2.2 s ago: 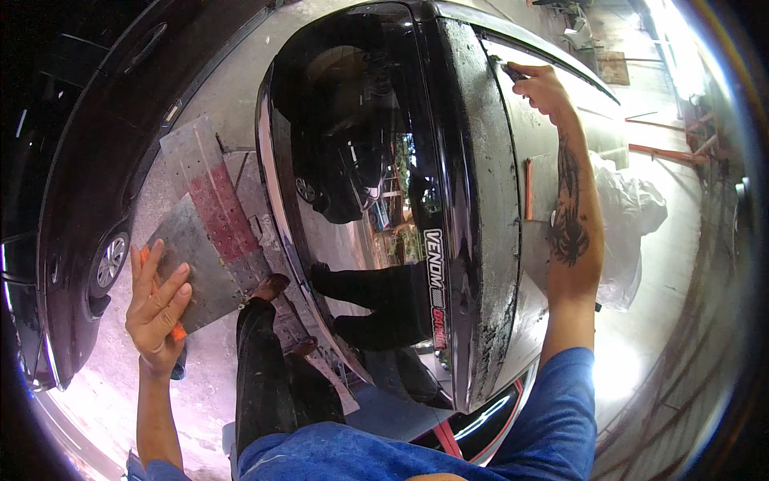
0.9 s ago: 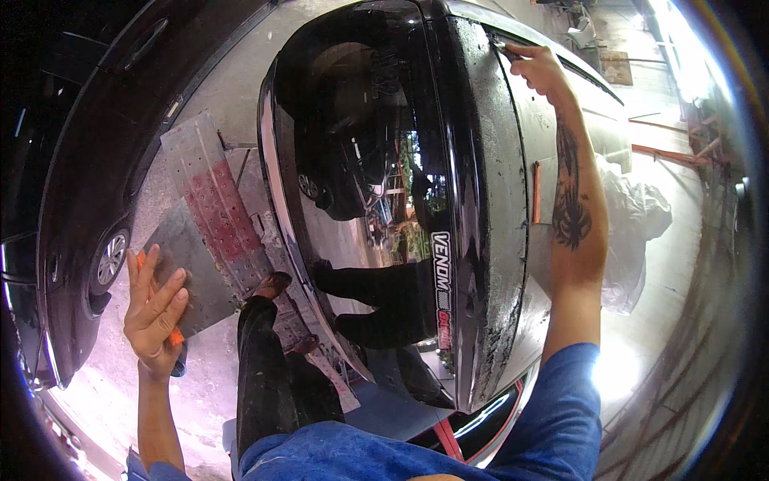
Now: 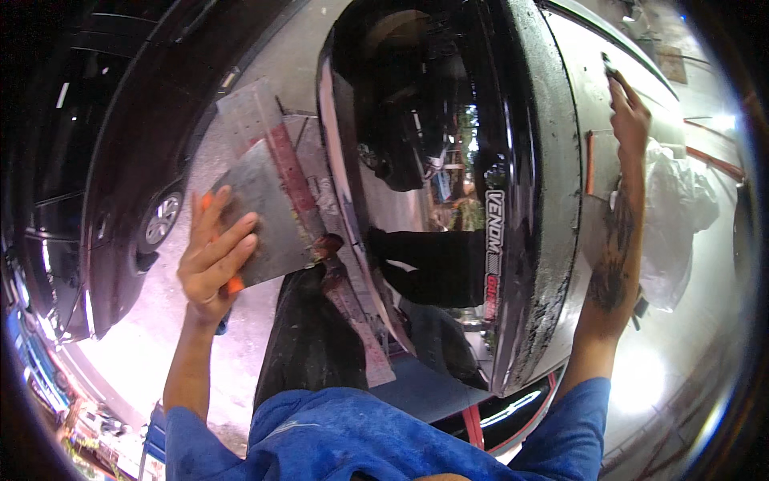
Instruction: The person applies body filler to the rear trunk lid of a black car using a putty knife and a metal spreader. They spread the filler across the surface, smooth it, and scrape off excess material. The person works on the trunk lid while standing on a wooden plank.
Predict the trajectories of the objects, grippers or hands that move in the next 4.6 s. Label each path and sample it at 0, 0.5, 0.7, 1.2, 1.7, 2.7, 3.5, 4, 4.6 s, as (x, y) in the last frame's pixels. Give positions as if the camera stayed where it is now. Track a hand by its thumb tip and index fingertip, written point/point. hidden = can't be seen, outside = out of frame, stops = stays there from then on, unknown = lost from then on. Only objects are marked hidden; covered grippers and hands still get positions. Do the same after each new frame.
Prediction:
wide metal spreader with orange grip: (258, 219) (474, 183) (550, 119) outside outside outside outside stops
narrow putty knife with dark handle: (610, 71) (633, 226) (636, 246) (604, 82) (574, 52) (564, 43) (561, 35) (565, 41) (573, 38)
left hand: (252, 278)/(256, 239) (437, 248)/(451, 192) (517, 138)/(560, 134) (490, 7)/outside outside outside outside stops
right hand: (613, 80)/(614, 71) (634, 237)/(635, 219) (633, 261)/(637, 241) (605, 100)/(610, 85) (582, 76)/(582, 40) (571, 67)/(571, 39) (574, 61)/(567, 32) (577, 69)/(570, 39) (579, 30)/(583, 40)

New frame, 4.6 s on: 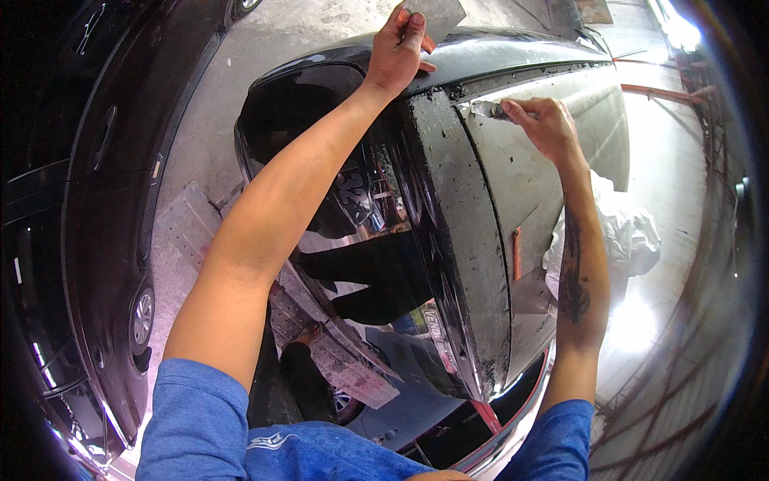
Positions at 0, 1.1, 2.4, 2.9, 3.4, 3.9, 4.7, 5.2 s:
wide metal spreader with orange grip: (435, 17) (438, 21) (441, 32) (443, 25) stops
left hand: (417, 15)/(424, 30) (423, 14)/(427, 30) (428, 16)/(428, 34) (427, 13)/(431, 27) (429, 16)/(434, 9) (429, 16)/outside stops
right hand: (504, 103)/(509, 105) (495, 98)/(503, 97) (495, 100)/(503, 100) (494, 97)/(502, 97) (495, 99)/(502, 98) (493, 96)/(503, 96) (494, 92)/(504, 92) (493, 92)/(502, 90)

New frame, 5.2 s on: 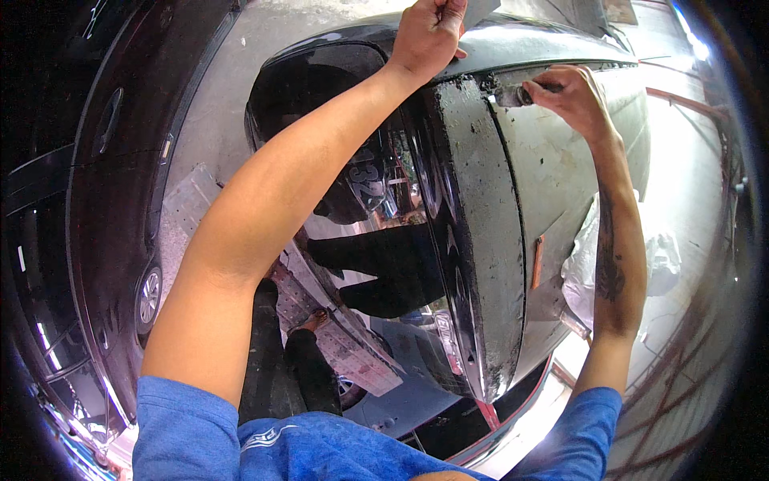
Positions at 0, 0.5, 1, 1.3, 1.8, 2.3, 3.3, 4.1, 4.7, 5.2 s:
narrow putty knife with dark handle: (519, 95) (517, 96) (514, 91) (516, 96) (516, 96) (533, 97) (466, 215) (456, 153) (454, 129) (464, 111)
right hand: (526, 85)/(534, 84) (525, 88)/(534, 85) (520, 82)/(529, 83) (523, 81)/(531, 80) (527, 89)/(534, 86) (546, 104)/(550, 98) (461, 238)/(466, 209) (461, 178)/(463, 152) (458, 142)/(462, 118) (472, 132)/(477, 112)

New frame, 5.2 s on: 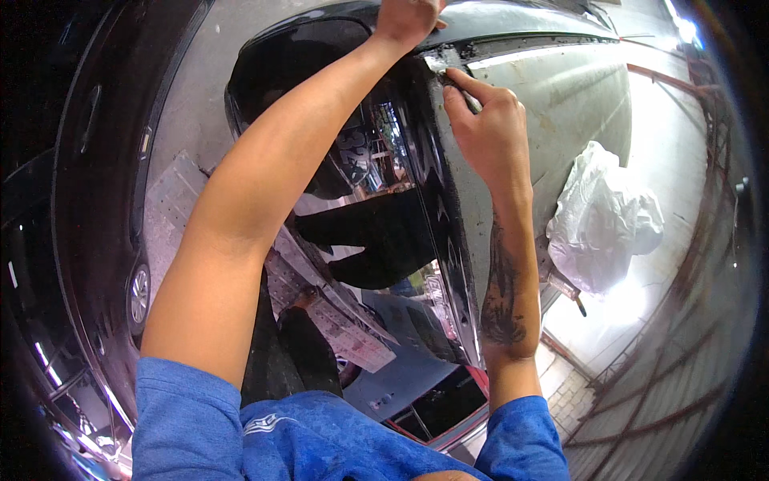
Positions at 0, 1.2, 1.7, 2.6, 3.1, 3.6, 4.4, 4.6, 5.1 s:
wide metal spreader with orange grip: hidden (154, 237) (174, 311) (160, 258) (148, 257) (146, 258) (136, 264) (128, 261) (126, 262)
narrow putty knife with dark handle: (446, 77) (480, 177) (473, 154) (427, 74) (440, 65) (449, 70) (423, 105) (399, 99) (410, 99)
left hand: outside (136, 257)/(165, 246) (149, 328)/(162, 325) (135, 265)/(143, 268) (125, 263)/(134, 265) (124, 265)/(134, 266) (115, 266)/(124, 268) (108, 267)/(117, 270) (107, 269)/(117, 273)
right hand: (454, 95)/(458, 78) (481, 185)/(484, 158) (472, 164)/(475, 137) (425, 90)/(429, 79) (442, 75)/(446, 68) (450, 77)/(454, 70) (405, 108)/(426, 118) (379, 100)/(402, 114) (426, 95)/(426, 101)

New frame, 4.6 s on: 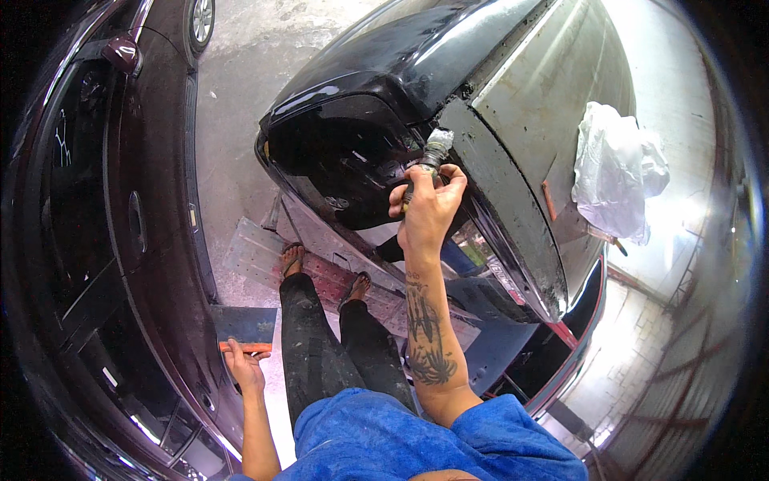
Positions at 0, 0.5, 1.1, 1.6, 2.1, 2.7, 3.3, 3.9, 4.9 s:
narrow putty knife with dark handle: (431, 158) (439, 154) (449, 148) (487, 157) (451, 132) (451, 127) (466, 116) (473, 112) (473, 111)
right hand: (418, 165)/(437, 166) (449, 149)/(450, 149) (457, 142)/(453, 141) (488, 150)/(488, 136) (457, 155)/(454, 136) (459, 152)/(455, 132) (468, 134)/(464, 117) (473, 125)/(470, 106) (474, 115)/(476, 102)

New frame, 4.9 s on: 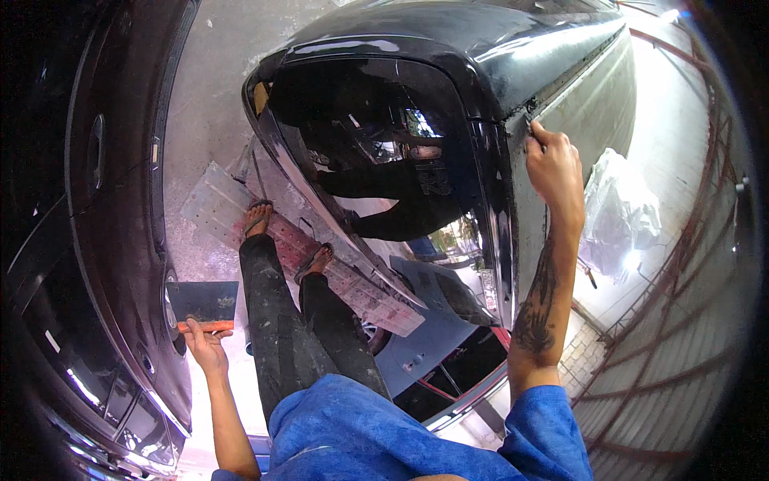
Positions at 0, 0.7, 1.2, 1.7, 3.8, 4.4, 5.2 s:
wide metal spreader with orange grip: (203, 304) (201, 304) (203, 303) (203, 303) (190, 301) (185, 300) (181, 298)
narrow putty knife with dark handle: (531, 126) (530, 129) (532, 121) (529, 124) (522, 176) (495, 133) (516, 116)
left hand: (188, 321)/(194, 316) (187, 320)/(194, 317) (187, 318)/(193, 315) (188, 317)/(196, 315) (176, 316)/(182, 312) (169, 317)/(174, 309) (164, 317)/(170, 308)
right hand: (533, 132)/(534, 118) (533, 136)/(534, 124) (534, 136)/(534, 125) (532, 135)/(533, 121) (538, 174)/(540, 153) (483, 138)/(492, 126) (509, 121)/(510, 109)

